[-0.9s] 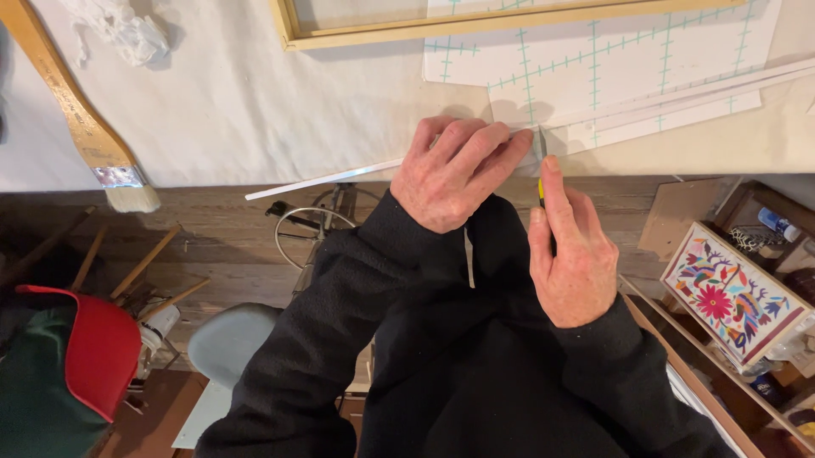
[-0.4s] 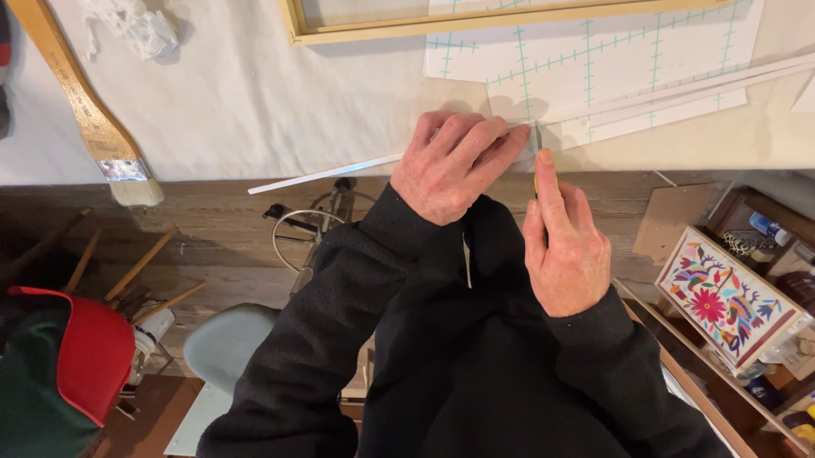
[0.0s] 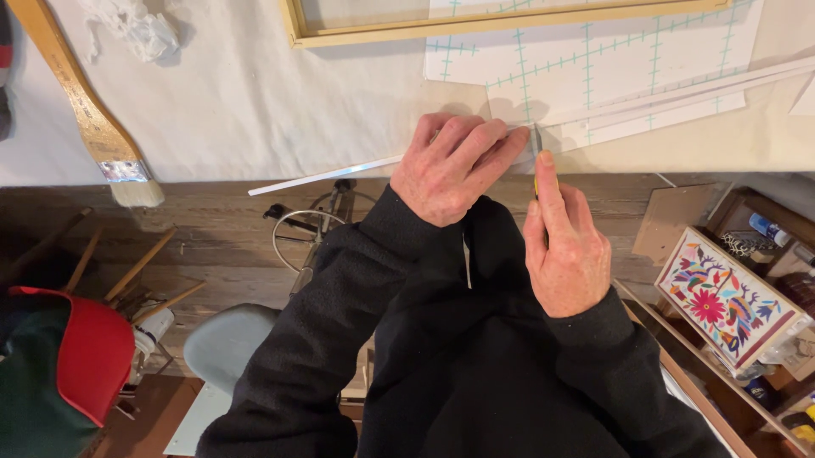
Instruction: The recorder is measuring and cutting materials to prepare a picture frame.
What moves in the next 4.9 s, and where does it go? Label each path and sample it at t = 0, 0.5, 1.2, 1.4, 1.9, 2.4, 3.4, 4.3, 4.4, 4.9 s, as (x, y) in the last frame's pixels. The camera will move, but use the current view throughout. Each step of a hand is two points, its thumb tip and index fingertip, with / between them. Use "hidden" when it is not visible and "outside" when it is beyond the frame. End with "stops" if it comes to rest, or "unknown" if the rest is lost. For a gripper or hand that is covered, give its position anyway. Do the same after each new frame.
yellow and black utility knife: (537, 182) (540, 176) (547, 183) (549, 183) (540, 186) (540, 190) (557, 202) outside outside outside
thin white plastic spacer strip: (391, 159) (393, 161) (392, 163) (391, 165) (392, 164) (391, 165) (396, 167) outside outside outside
left hand: (491, 162)/(520, 125) (493, 164)/(519, 126) (493, 167)/(518, 128) (493, 167)/(519, 129) (493, 168)/(518, 129) (495, 166)/(519, 133) (500, 169)/(524, 135) (487, 446)/(503, 455) (429, 457)/(427, 442) outside
right hand: (532, 207)/(545, 154) (534, 209)/(545, 155) (534, 209)/(542, 156) (534, 209)/(545, 157) (533, 211)/(546, 158) (534, 211)/(550, 160) (553, 224)/(578, 173) (724, 436)/(736, 374) outside outside

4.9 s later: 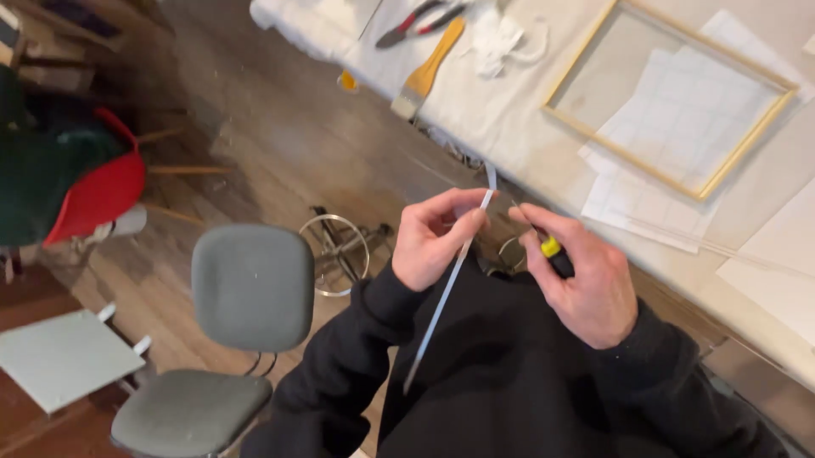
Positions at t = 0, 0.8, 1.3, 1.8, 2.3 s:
thin white plastic spacer strip: (448, 288) (341, 271) (335, 259) stops
left hand: (479, 218)/(491, 198) (374, 210)/(383, 189) (364, 198)/(371, 175) stops
right hand: (524, 241)/(529, 208) (405, 218)/(379, 180) (394, 202)/(362, 161) (395, 205)/(358, 163) (395, 208)/(359, 164)

